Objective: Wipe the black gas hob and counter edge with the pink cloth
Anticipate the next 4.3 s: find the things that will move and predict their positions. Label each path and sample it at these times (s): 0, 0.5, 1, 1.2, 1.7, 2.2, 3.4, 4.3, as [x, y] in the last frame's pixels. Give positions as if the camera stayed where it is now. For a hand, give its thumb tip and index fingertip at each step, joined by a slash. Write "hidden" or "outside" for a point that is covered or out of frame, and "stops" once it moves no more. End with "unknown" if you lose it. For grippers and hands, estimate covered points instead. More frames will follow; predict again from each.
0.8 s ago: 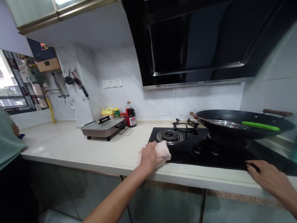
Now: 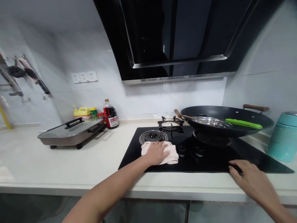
pink cloth: [161, 153] [160, 156] [152, 178] [147, 171] [188, 172] [239, 163] [190, 188] [210, 185]
left hand: [170, 153]/[168, 147] [170, 158]/[170, 151] [159, 188]/[158, 160] [127, 166]/[129, 156] [119, 168]/[119, 170] [119, 169]/[120, 170] [118, 167]/[119, 169] [119, 168]/[120, 171]
right hand: [232, 167]/[230, 164] [234, 167]/[231, 164] [185, 172]/[180, 162] [134, 192]/[133, 170] [178, 173]/[174, 165] [219, 153]/[220, 149] [182, 183]/[179, 181] [200, 190]/[208, 178]

